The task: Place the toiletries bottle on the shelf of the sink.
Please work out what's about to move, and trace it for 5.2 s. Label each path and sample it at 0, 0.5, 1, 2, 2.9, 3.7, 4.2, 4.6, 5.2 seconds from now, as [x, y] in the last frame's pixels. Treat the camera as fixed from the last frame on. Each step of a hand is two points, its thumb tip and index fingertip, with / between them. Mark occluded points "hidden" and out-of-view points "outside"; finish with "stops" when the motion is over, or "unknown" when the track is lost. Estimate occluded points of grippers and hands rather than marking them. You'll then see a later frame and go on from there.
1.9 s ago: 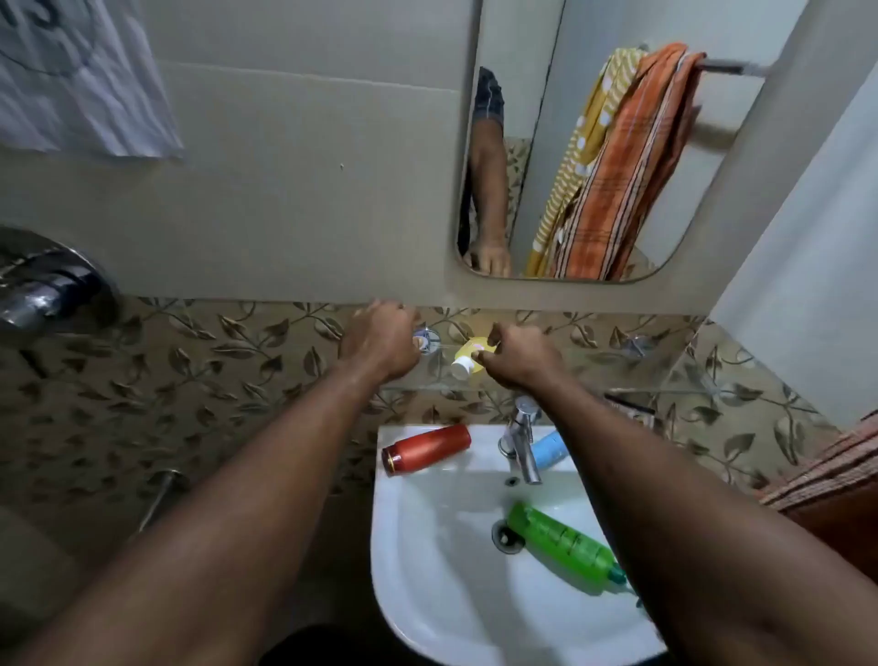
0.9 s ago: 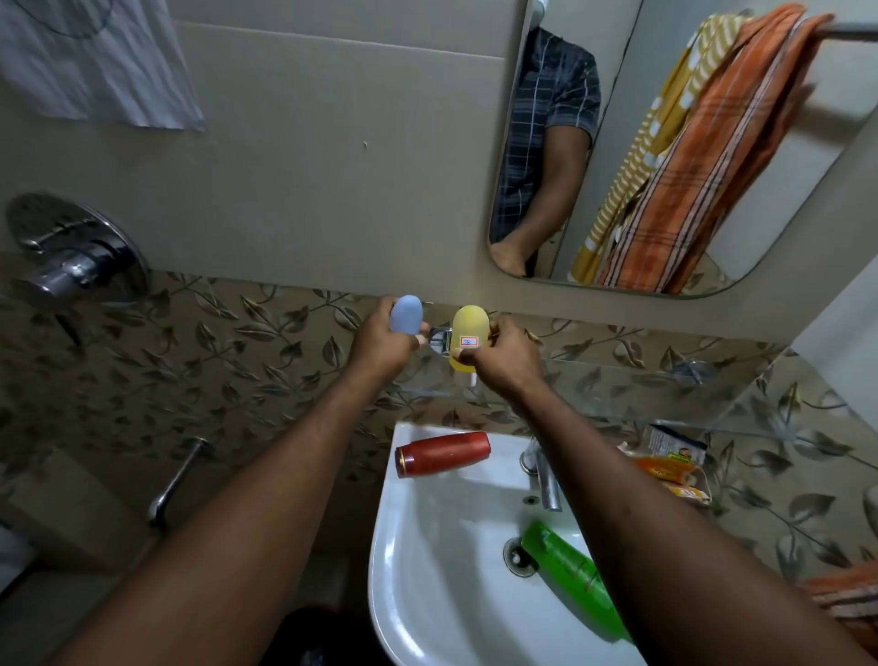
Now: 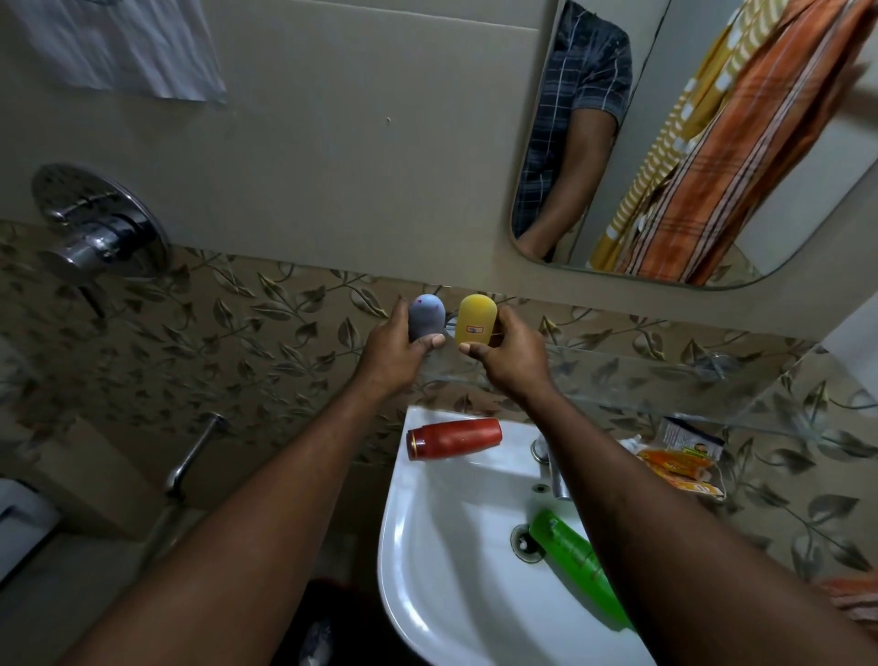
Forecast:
red shampoo bottle: [454, 438] [454, 438] [457, 434] [478, 465] [538, 308] stops
left hand: [439, 337]/[419, 310] [432, 353]/[411, 306] [437, 449]/[441, 438] [468, 483]/[467, 468] [510, 342]/[525, 311] [500, 357]/[506, 331] [499, 356]/[503, 342] [502, 360]/[504, 347] [528, 351]/[517, 315]
right hand: [460, 345]/[481, 319] [458, 348]/[481, 316] [471, 429]/[473, 432] [472, 471]/[477, 463] [546, 332]/[553, 306] [525, 349]/[536, 319] [524, 351]/[541, 322] [541, 356]/[558, 332] [538, 362]/[541, 323]

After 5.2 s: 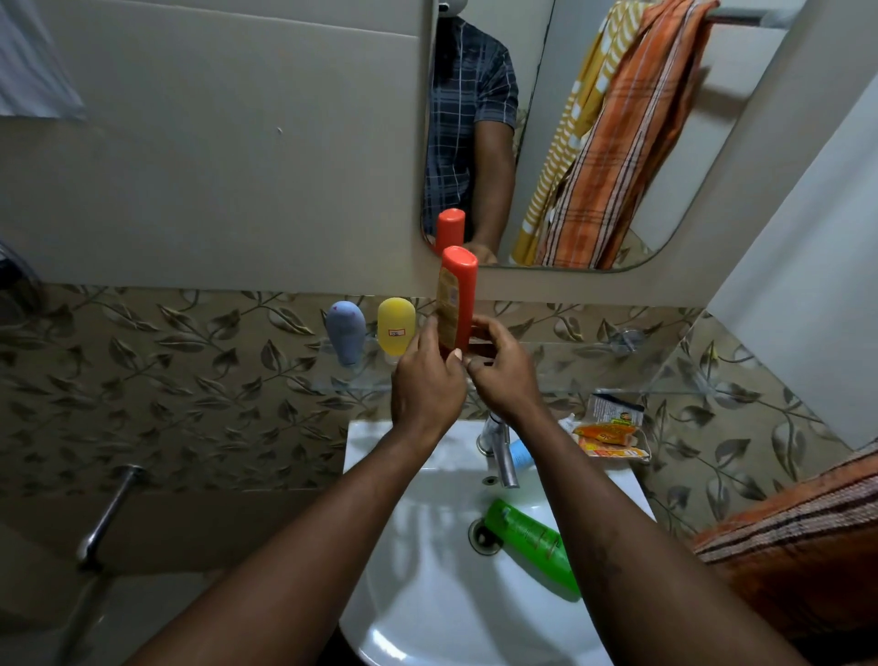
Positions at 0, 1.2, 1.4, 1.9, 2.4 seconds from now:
left hand: [455, 350]/[440, 316] [446, 364]/[445, 351] [444, 366]/[446, 352] [467, 380]/[469, 370] [523, 528]/[525, 524]
right hand: [467, 359]/[465, 320] [453, 348]/[457, 320] [453, 349]/[453, 318] [508, 370]/[516, 350] [552, 540]/[553, 529]

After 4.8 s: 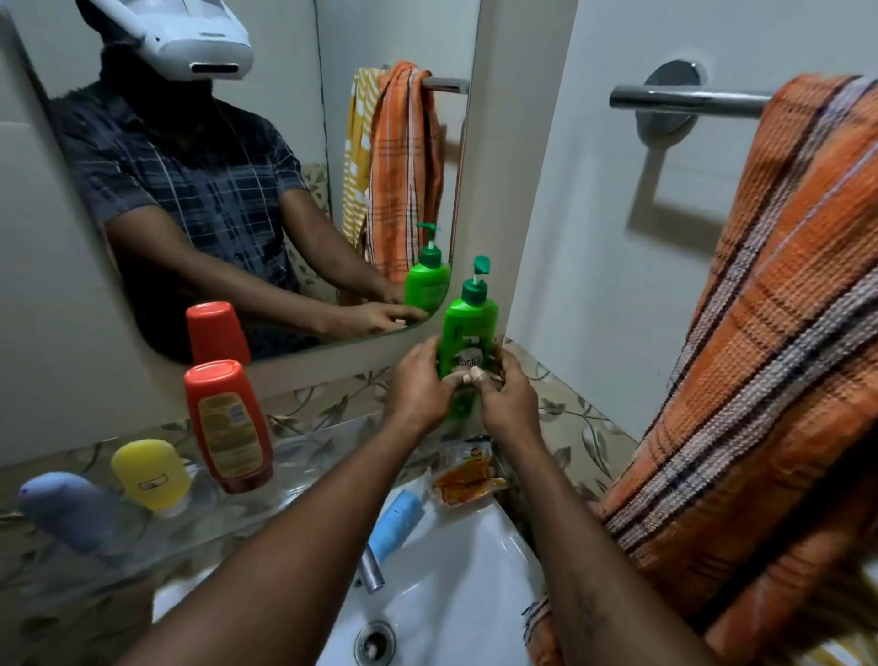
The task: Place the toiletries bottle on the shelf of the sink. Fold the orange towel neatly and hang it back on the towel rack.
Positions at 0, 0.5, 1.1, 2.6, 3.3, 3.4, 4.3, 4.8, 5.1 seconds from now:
green pump bottle: [466, 346] [493, 340] stops
light blue bottle with white pump: [397, 523] [397, 523] [397, 523] [421, 496] [447, 435] [448, 403] [438, 372] [437, 383] [437, 383]
left hand: [468, 372]/[452, 344] [490, 373]/[473, 349] [455, 404]/[453, 387] [425, 526]/[402, 504] [445, 467]/[429, 426] [442, 441]/[427, 397] [434, 409]/[421, 378] [429, 423]/[401, 381] [566, 411]/[563, 396]
right hand: [474, 368]/[488, 341] [496, 373]/[502, 349] [492, 422]/[493, 413] [430, 530]/[418, 535] [436, 463]/[455, 433] [436, 432]/[457, 403] [433, 400]/[447, 365] [465, 411]/[473, 404] [584, 428]/[584, 428]

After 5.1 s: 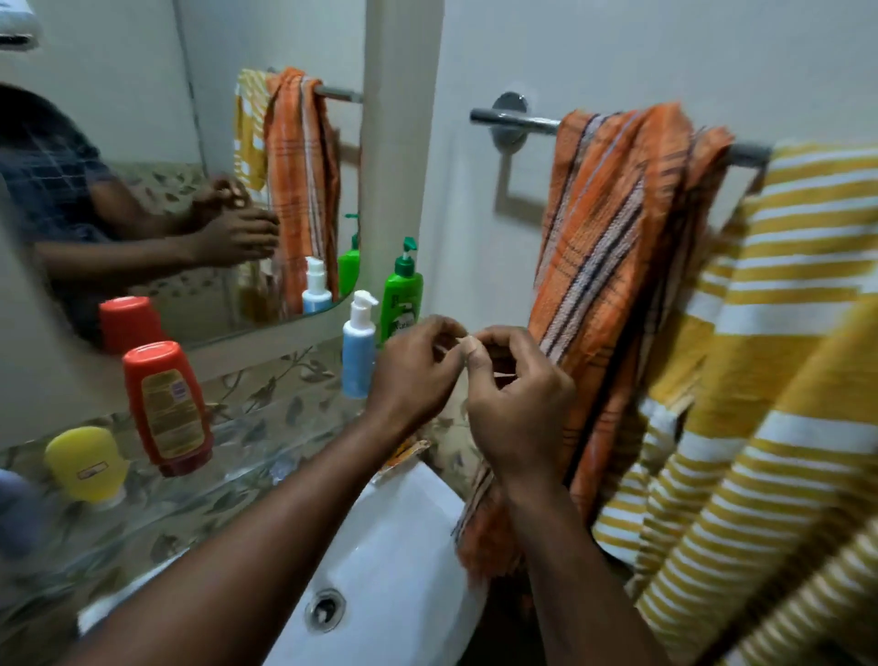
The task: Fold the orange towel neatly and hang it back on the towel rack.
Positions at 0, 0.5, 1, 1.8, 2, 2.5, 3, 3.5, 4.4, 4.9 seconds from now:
orange plaid towel: [610, 288] [578, 384] [649, 472] [742, 646] outside outside outside outside outside outside
left hand: [466, 342]/[463, 335] [576, 268]/[576, 265] [677, 534]/[627, 521] outside outside outside outside outside outside outside
right hand: [476, 342]/[476, 342] [636, 300]/[660, 280] [703, 414]/[659, 422] outside outside outside outside outside outside outside

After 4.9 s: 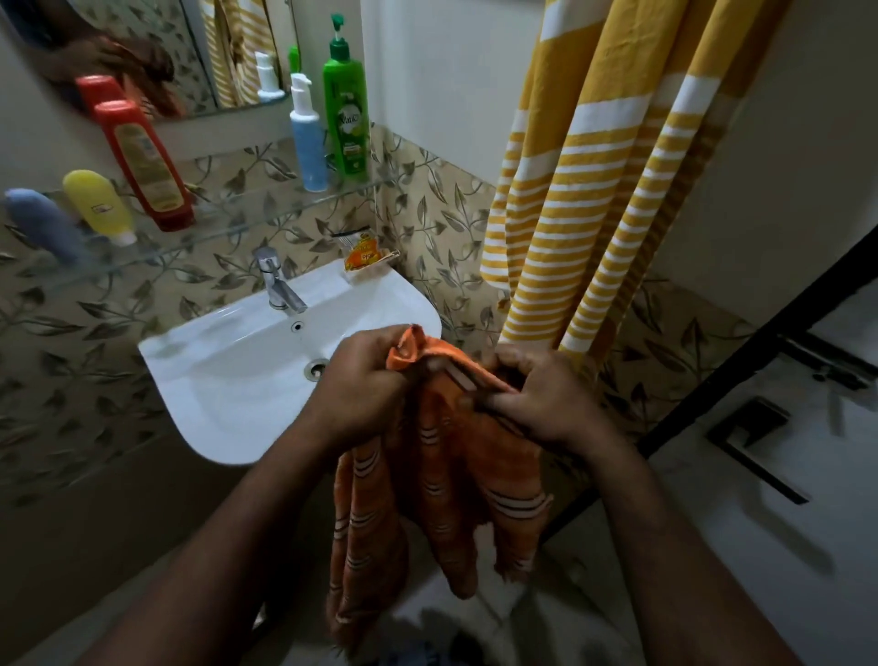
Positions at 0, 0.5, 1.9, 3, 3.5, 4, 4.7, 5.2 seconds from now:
orange plaid towel: [432, 474] [446, 447] [401, 423] [448, 450] [405, 484] [424, 469] [452, 459] [397, 509]
left hand: [440, 351]/[427, 369] [452, 383]/[470, 350] [437, 314]/[417, 283] [403, 390]/[404, 389] [436, 394]/[426, 388] [417, 443]/[402, 407] [397, 451]/[378, 446] [425, 413]/[430, 409]
right hand: [462, 398]/[476, 384] [467, 358]/[466, 346] [471, 354]/[440, 340] [533, 331]/[538, 335] [477, 364]/[483, 373] [528, 337]/[531, 351] [539, 321]/[543, 331] [437, 403]/[429, 377]

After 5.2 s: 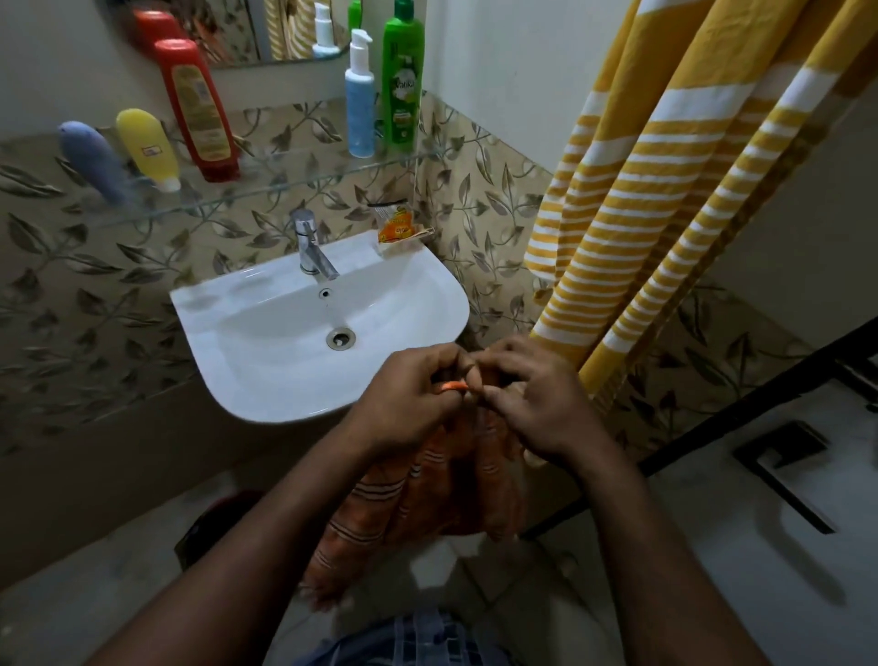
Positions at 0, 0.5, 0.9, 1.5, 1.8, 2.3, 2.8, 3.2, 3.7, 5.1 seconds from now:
orange plaid towel: [425, 488] [436, 455] [437, 445] [438, 437] [410, 482] [444, 464] [456, 443] [439, 489] [447, 497] [467, 490]
left hand: [463, 396]/[469, 393] [432, 427]/[430, 417] [426, 422]/[399, 394] [423, 373]/[418, 399] [460, 386]/[474, 373] [416, 425]/[409, 434] [427, 341]/[431, 331] [478, 404]/[505, 378] [474, 405]/[511, 373] [536, 384]/[512, 372]
right hand: [475, 388]/[468, 360] [533, 322]/[534, 331] [539, 313]/[538, 322] [537, 324]/[537, 324] [465, 386]/[450, 354] [537, 332]/[533, 331] [539, 340]/[534, 334] [520, 382]/[522, 358] [531, 374]/[540, 351] [539, 375]/[560, 358]

